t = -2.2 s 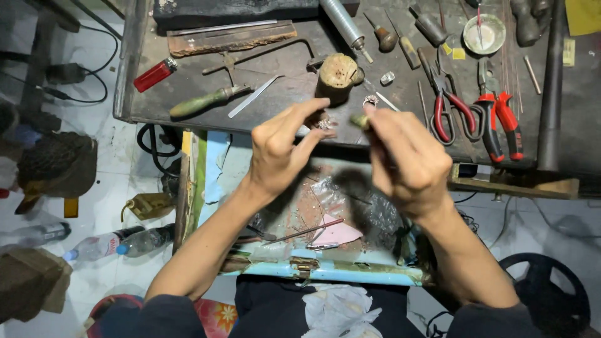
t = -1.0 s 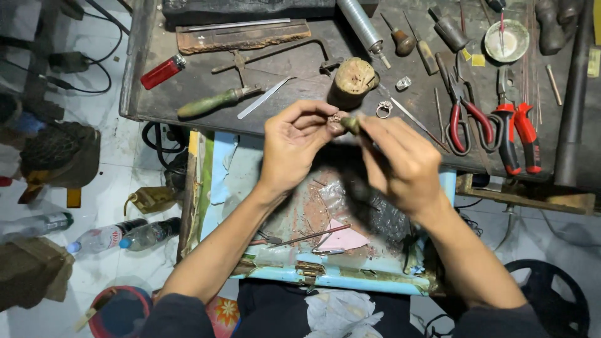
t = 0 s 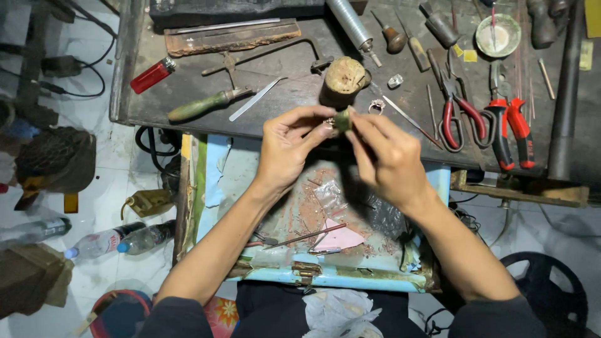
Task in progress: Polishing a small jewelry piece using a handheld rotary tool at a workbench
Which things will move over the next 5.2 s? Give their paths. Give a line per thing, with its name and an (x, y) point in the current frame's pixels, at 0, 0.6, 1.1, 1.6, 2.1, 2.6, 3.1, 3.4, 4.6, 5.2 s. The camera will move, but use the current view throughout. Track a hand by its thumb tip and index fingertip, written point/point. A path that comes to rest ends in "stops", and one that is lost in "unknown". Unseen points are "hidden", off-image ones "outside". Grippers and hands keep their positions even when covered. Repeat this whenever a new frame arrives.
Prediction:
ornate metal ring: (330, 123) (324, 115) (320, 115) (316, 119) (313, 117) (311, 119) (311, 109) (332, 116) (319, 109) (315, 103)
green polishing compound block: (343, 120) (407, 85) (407, 85) (407, 85) (407, 85) (407, 85) (398, 85) (353, 102) (435, 91) (422, 82)
left hand: (334, 127)/(330, 108) (321, 112)/(319, 104) (317, 113)/(317, 104) (315, 117)/(313, 99) (308, 119)/(310, 107) (306, 117)/(309, 105) (309, 117)/(306, 95) (331, 123)/(328, 105) (319, 115)/(317, 97) (312, 107)/(315, 95)
right hand: (350, 129)/(347, 122) (519, 98)/(523, 89) unknown

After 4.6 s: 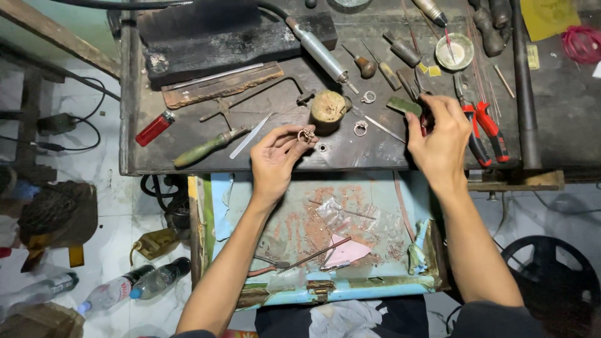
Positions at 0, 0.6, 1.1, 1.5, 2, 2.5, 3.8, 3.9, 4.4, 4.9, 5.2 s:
ornate metal ring: (306, 136) (302, 132) (294, 127) (294, 130) (295, 136) (294, 136) (283, 116) (282, 118) stops
green polishing compound block: (405, 106) (393, 104) (382, 103) stops
silver rotary tool handpiece: (322, 56) (318, 54) (323, 50) (331, 34) (328, 63) (323, 63) (313, 52) (312, 55) (313, 59) stops
left hand: (307, 141)/(302, 126) (299, 136)/(300, 125) (292, 131)/(296, 119) (297, 140)/(293, 121) (304, 149)/(291, 130) (302, 149)/(289, 126) (293, 132)/(278, 110) (292, 134)/(278, 110) (287, 130)/(282, 109) (288, 131)/(282, 110) (288, 130)/(276, 118)
right hand: (410, 114)/(421, 96) (326, 56)/(338, 54) (327, 54)/(332, 60) (330, 29)/(312, 36) (327, 74)/(322, 64) (318, 74)/(325, 59) (304, 61)/(300, 44) (303, 63)/(299, 45) (301, 64)/(303, 49) stops

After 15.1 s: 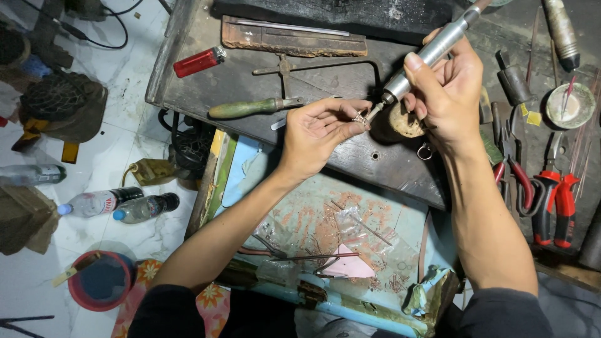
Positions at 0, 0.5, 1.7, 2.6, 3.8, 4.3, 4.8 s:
left hand: (363, 131)/(356, 117) (364, 130)/(355, 118) (356, 117)/(362, 101) (357, 118)/(366, 105) (357, 119)/(365, 106) (359, 121)/(365, 106) (348, 111)/(362, 98)

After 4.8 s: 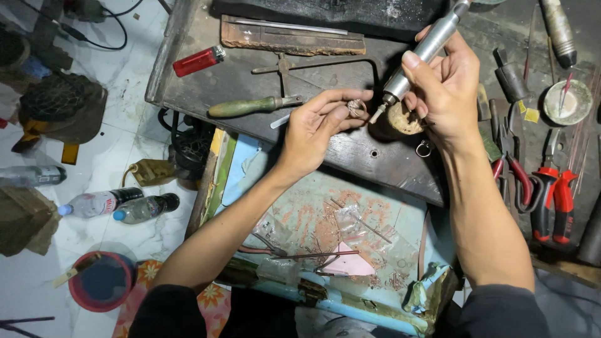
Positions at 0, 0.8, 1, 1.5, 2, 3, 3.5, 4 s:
ornate metal ring: (356, 106) (359, 119) stops
left hand: (347, 109)/(361, 95) (366, 132)/(362, 107) (367, 134)/(357, 117) stops

